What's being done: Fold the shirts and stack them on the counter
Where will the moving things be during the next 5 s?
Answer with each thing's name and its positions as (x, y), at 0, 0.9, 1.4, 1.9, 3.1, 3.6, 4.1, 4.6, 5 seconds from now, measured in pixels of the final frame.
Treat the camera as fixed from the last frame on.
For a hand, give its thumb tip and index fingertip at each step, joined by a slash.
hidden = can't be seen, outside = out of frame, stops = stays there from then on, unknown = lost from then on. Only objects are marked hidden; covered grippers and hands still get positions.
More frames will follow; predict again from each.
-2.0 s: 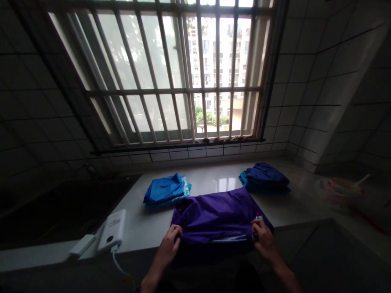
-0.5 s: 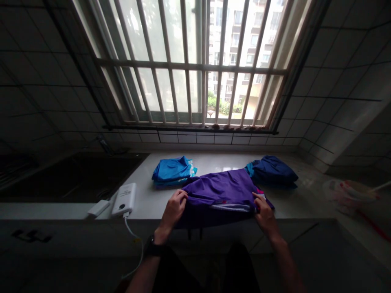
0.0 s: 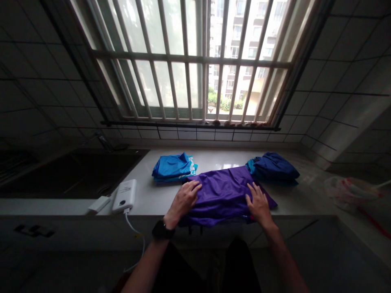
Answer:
purple shirt: (223, 195) (214, 196) (220, 192) (217, 190) (218, 201) (222, 186) (222, 187) (222, 185) (221, 191)
left hand: (194, 196)/(201, 189) (203, 207)/(199, 195) (201, 205)/(199, 193) (202, 203)/(194, 194) (184, 225)/(197, 220) (207, 170)/(204, 158) (209, 185)/(208, 184) (210, 183)/(212, 174) (211, 190)/(209, 181)
right hand: (249, 197)/(247, 187) (237, 184)/(237, 177) (226, 189)/(230, 182) (228, 180)/(229, 175) (243, 226)/(234, 224) (250, 176)/(248, 165) (235, 188)/(236, 177) (228, 184)/(233, 173) (225, 189)/(227, 182)

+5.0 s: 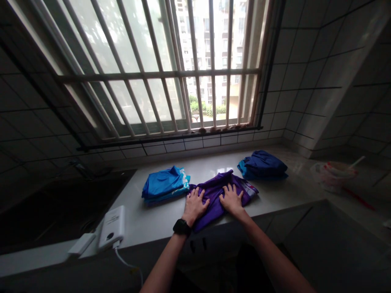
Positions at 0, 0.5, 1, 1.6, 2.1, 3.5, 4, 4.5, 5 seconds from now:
purple shirt: (218, 198) (212, 207) (211, 206) (209, 207) (208, 205) (186, 171) (169, 178) (163, 182) (162, 182)
left hand: (208, 199)/(204, 190) (209, 216)/(198, 212) (203, 205)/(200, 199) (196, 186)/(200, 179) (185, 237)/(199, 223) (175, 170)/(172, 164) (167, 172)/(167, 169) (177, 180)/(173, 174) (175, 179)/(172, 174)
right hand: (222, 195)/(223, 187) (220, 201)/(211, 189) (227, 218)/(218, 206) (226, 217)/(217, 206) (239, 228)/(222, 218) (227, 200)/(226, 196) (225, 201)/(225, 196) (224, 202)/(223, 196) (224, 201)/(222, 197)

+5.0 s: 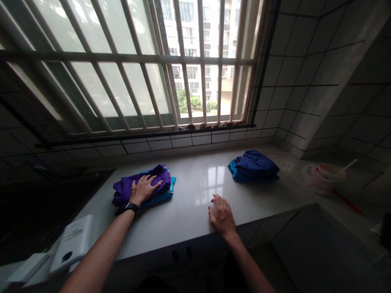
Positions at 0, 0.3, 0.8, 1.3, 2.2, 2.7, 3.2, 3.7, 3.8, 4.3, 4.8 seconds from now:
navy polo shirt with striped trim: (257, 164) (257, 164) (257, 164) (257, 164) (227, 162) (191, 184) (206, 200) (206, 213) (207, 229) (191, 226) (197, 227)
left hand: (158, 182)/(155, 176) (175, 189)/(174, 185) (185, 222)/(187, 215) (186, 222)/(188, 215) (187, 223)/(188, 212) (185, 225)/(188, 210) (187, 225)/(186, 207) (180, 221)/(183, 212) (181, 221)/(181, 213) (142, 203)/(148, 197) (182, 202)/(186, 193)
right hand: (211, 208)/(209, 203) (211, 208)/(208, 204) (212, 207)/(209, 204) (235, 175)/(235, 169) (221, 137)/(222, 137) (218, 148)/(213, 152) (241, 167)/(238, 160) (211, 209)/(208, 204) (209, 228)/(207, 223) (230, 188)/(226, 180) (208, 193)/(210, 177)

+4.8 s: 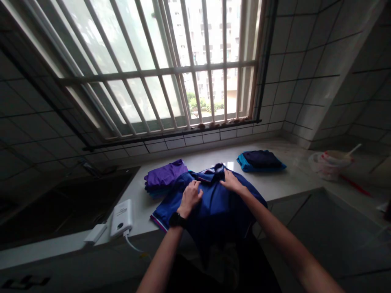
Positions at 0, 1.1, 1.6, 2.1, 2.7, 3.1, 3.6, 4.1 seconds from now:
purple shirt: (165, 175) (165, 175) (165, 175) (165, 175) (165, 175) (165, 175) (162, 174) (156, 175)
navy polo shirt with striped trim: (213, 208) (220, 199) (219, 202) (218, 202) (218, 200) (218, 201) (216, 201) (215, 201)
left hand: (199, 187)/(201, 180) (207, 184)/(206, 176) (208, 186)/(207, 178) (208, 191)/(205, 181) (206, 188)/(204, 179) (205, 184)/(202, 181) (188, 176)/(180, 168) (191, 175)/(190, 172)
right hand: (220, 180)/(221, 166) (256, 159)/(260, 157) (224, 181)/(222, 175) (217, 185)/(216, 177) (215, 181)/(215, 174) (215, 181)/(216, 174) unknown

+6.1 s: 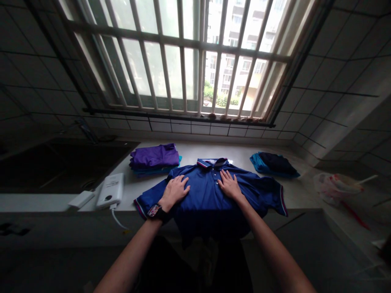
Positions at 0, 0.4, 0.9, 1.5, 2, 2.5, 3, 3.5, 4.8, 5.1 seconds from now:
left hand: (189, 185)/(190, 180) (186, 186)/(188, 179) (187, 185)/(188, 179) (187, 186)/(188, 179) (175, 179)/(181, 176) (163, 188)/(150, 188) (200, 188)/(200, 179) (208, 196)/(212, 188) (208, 187)/(203, 173) (207, 184)/(202, 173)
right hand: (218, 181)/(219, 173) (240, 174)/(237, 165) (271, 184)/(273, 185) (236, 177)/(235, 170) (226, 184)/(225, 176) stops

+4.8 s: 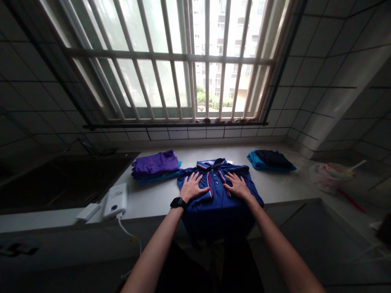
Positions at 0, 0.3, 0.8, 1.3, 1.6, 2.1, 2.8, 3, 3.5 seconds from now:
navy polo shirt with striped trim: (218, 199) (218, 199) (218, 197) (216, 198) (215, 199) (216, 200) (213, 190) (213, 177) (216, 206)
left hand: (209, 188)/(203, 175) (207, 185)/(202, 175) (209, 186)/(203, 175) (207, 195)/(204, 182) (207, 194)/(204, 181) (180, 180)/(178, 176) (188, 138)/(188, 138) (179, 136)/(176, 135) (188, 204)/(196, 202)
right hand: (224, 184)/(224, 175) (225, 183)/(223, 174) (224, 184)/(223, 175) (223, 193)/(223, 182) (221, 192)/(221, 182) (236, 173)/(236, 161) (225, 145)/(223, 142) (235, 143)/(235, 141) (241, 201)/(236, 199)

